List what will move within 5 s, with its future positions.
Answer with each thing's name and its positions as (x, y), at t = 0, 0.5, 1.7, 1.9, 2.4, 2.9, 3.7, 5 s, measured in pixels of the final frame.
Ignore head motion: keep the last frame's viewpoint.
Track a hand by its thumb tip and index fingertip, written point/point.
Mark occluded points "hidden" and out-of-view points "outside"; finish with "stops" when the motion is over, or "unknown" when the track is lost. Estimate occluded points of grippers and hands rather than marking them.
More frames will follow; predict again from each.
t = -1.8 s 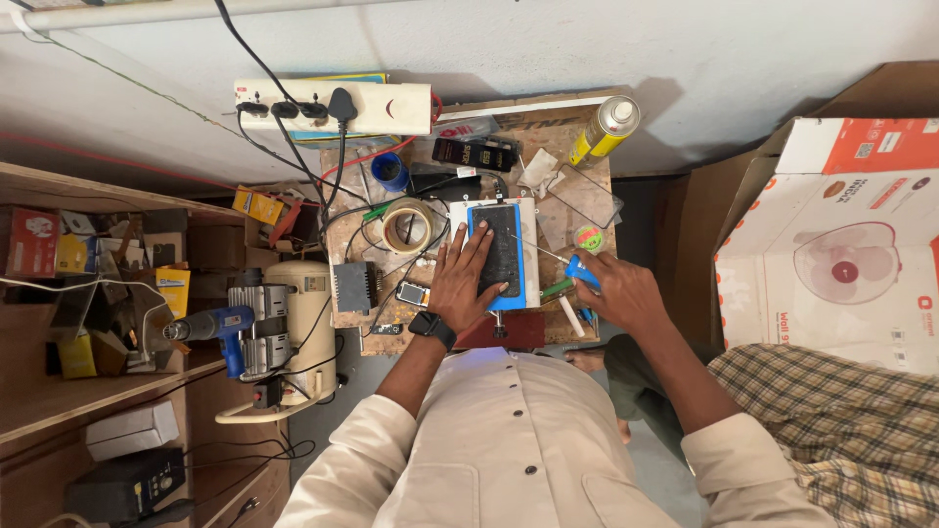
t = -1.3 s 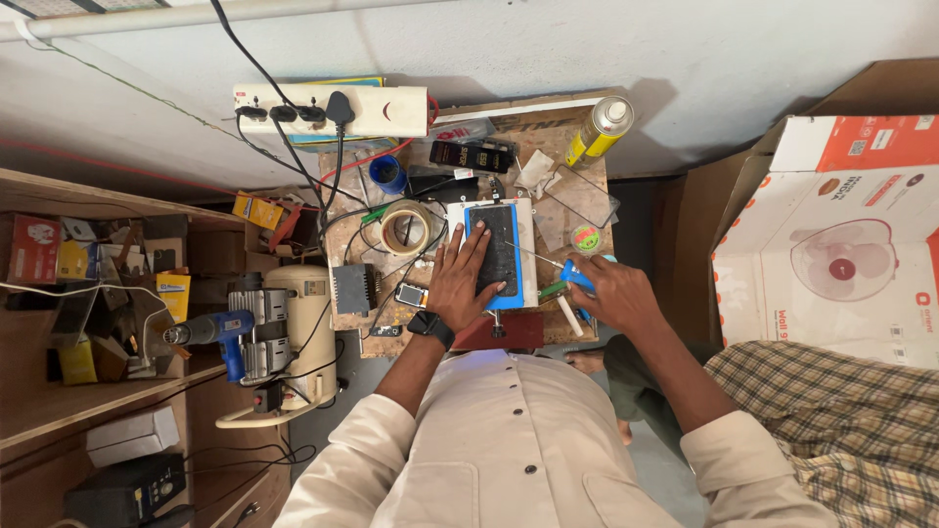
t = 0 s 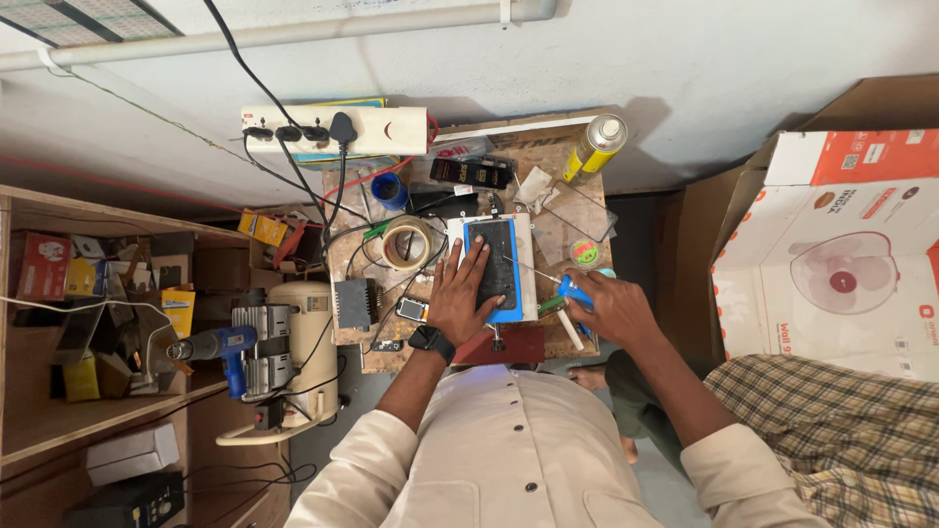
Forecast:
right hand: (570, 301)/(570, 267) (572, 302)/(569, 269) (579, 305)/(571, 271) (579, 306)/(572, 272) (579, 309)/(572, 275) (578, 310)/(572, 278) (577, 314)/(570, 283) (579, 320)/(571, 287)

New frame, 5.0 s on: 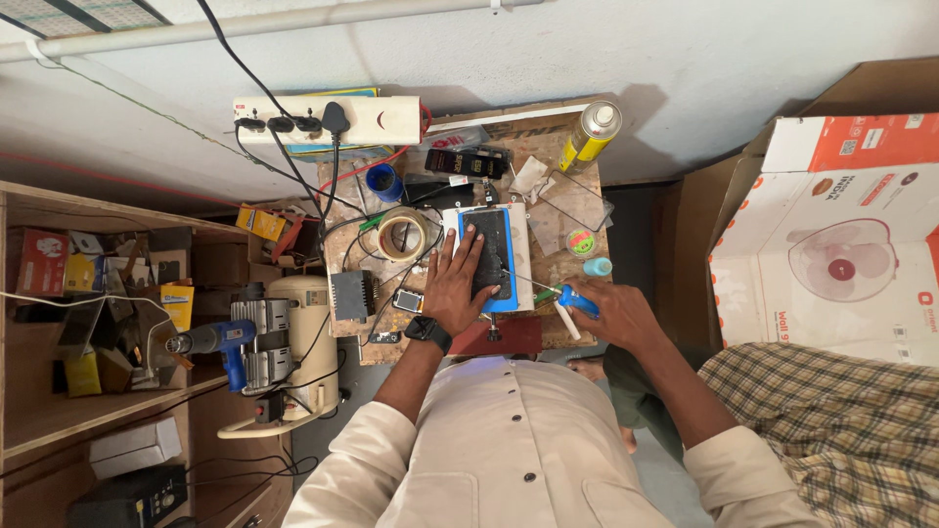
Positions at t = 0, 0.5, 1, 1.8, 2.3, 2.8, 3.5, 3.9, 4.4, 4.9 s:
blue rotary glue remover tool with metal rod: (578, 301) (579, 303) (579, 306) (578, 310) (588, 306) (630, 272) (513, 272) (506, 282) (538, 348) (537, 371)
left hand: (496, 288)/(479, 235) (496, 289)/(480, 235) (496, 288)/(479, 237) (497, 289)/(479, 231) (497, 289)/(482, 241) (494, 288)/(473, 240) (484, 289)/(459, 241) (483, 294)/(462, 246) (508, 287)/(513, 258) (517, 275)/(527, 288)
right hand: (574, 311)/(566, 279) (576, 314)/(568, 281) (576, 315)/(569, 283) (571, 318)/(567, 288) (582, 318)/(578, 287) (624, 287)/(625, 256) (502, 278)/(511, 242) (496, 290)/(508, 244) (534, 315)/(520, 308) (529, 316)/(515, 335)

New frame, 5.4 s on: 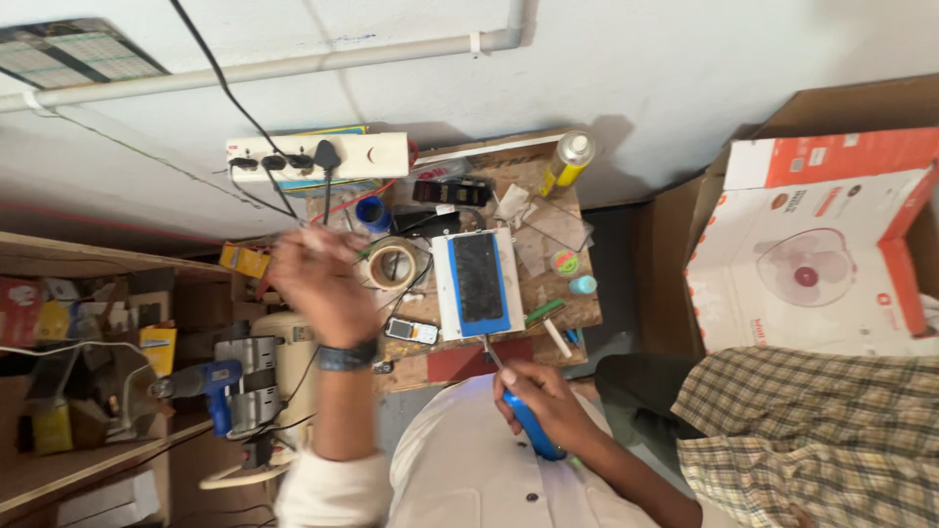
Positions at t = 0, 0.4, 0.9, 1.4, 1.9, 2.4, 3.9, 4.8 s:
blue rotary glue remover tool with metal rod: (528, 419) (563, 410) (564, 409) (585, 334) (574, 311) (574, 313) (576, 315) (582, 319)
left hand: (299, 239)/(326, 253) (398, 255)/(394, 272) (415, 295)/(407, 303) (443, 307)/(430, 274) (502, 317)/(489, 265) stops
right hand: (506, 374)/(502, 401) (562, 359)/(546, 380) (568, 372)/(544, 374) (576, 341)/(582, 311) (566, 319)/(570, 291) (567, 322)/(568, 293) (572, 327)/(571, 296) (577, 330)/(575, 297)

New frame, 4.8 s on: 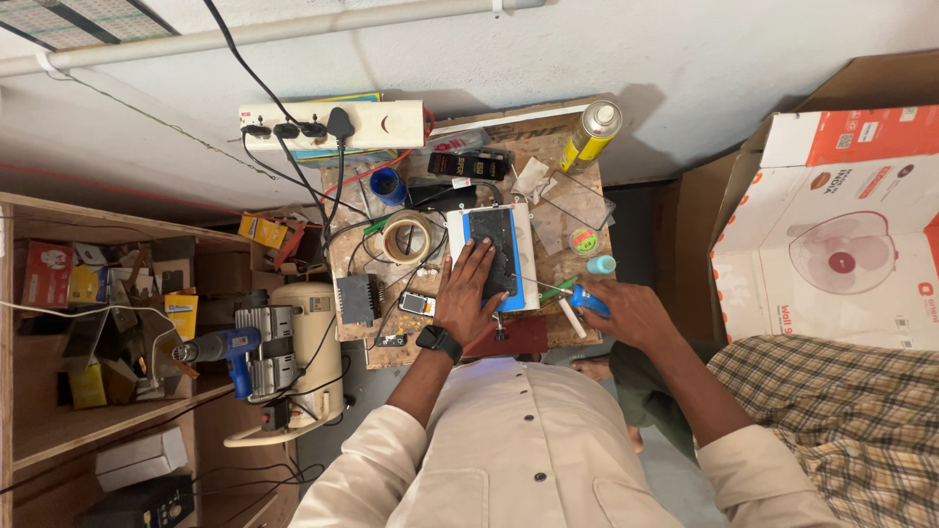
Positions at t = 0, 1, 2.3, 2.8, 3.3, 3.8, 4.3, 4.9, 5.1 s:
blue rotary glue remover tool with metal rod: (588, 301) (585, 305) (585, 315) (586, 317) (586, 320) (585, 323) (582, 326) (587, 327) (590, 341)
right hand: (584, 312)/(582, 279) (581, 316)/(578, 285) (582, 326)/(579, 296) (583, 328)/(578, 297) (583, 331)/(576, 299) (581, 334)/(575, 301) (579, 336)/(574, 303) (578, 335)/(581, 307) (591, 331)/(580, 313)

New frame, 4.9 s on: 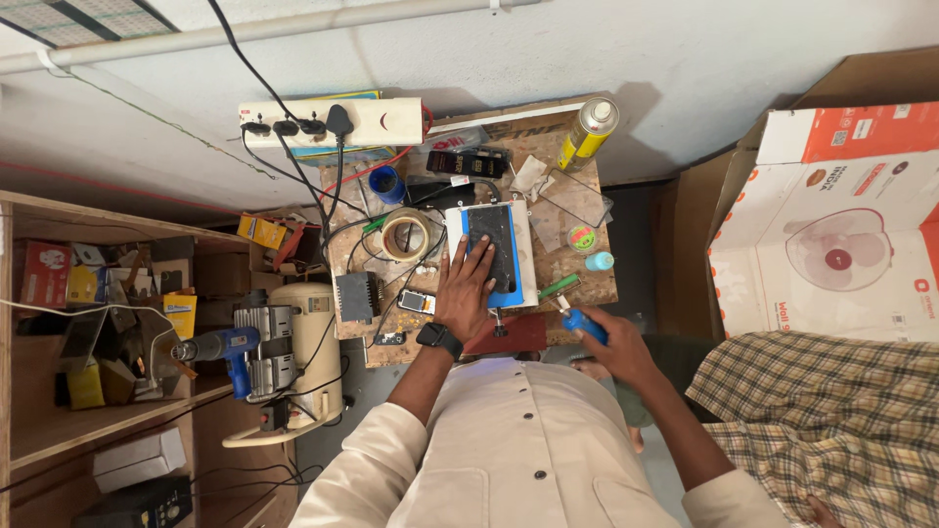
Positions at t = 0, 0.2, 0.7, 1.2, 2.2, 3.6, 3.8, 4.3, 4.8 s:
blue rotary glue remover tool with metal rod: (584, 326) (587, 340) (571, 364) (544, 384) (534, 389) (552, 397) (567, 396) (595, 383) (562, 324)
left hand: (490, 282)/(490, 246) (492, 284)/(489, 249) (512, 288)/(513, 271) (505, 260)/(519, 267) (500, 274)/(504, 281) (315, 234)/(330, 239) (389, 250)/(405, 261) (423, 274)/(416, 274) (450, 288)/(440, 266)
right hand: (576, 333)/(578, 305) (588, 330)/(577, 312) (563, 313)/(550, 333) (532, 326)/(521, 357) (522, 335)/(509, 363) (537, 349)/(527, 375) (558, 346)/(544, 366) (630, 333)/(602, 344) (554, 299)/(553, 268)

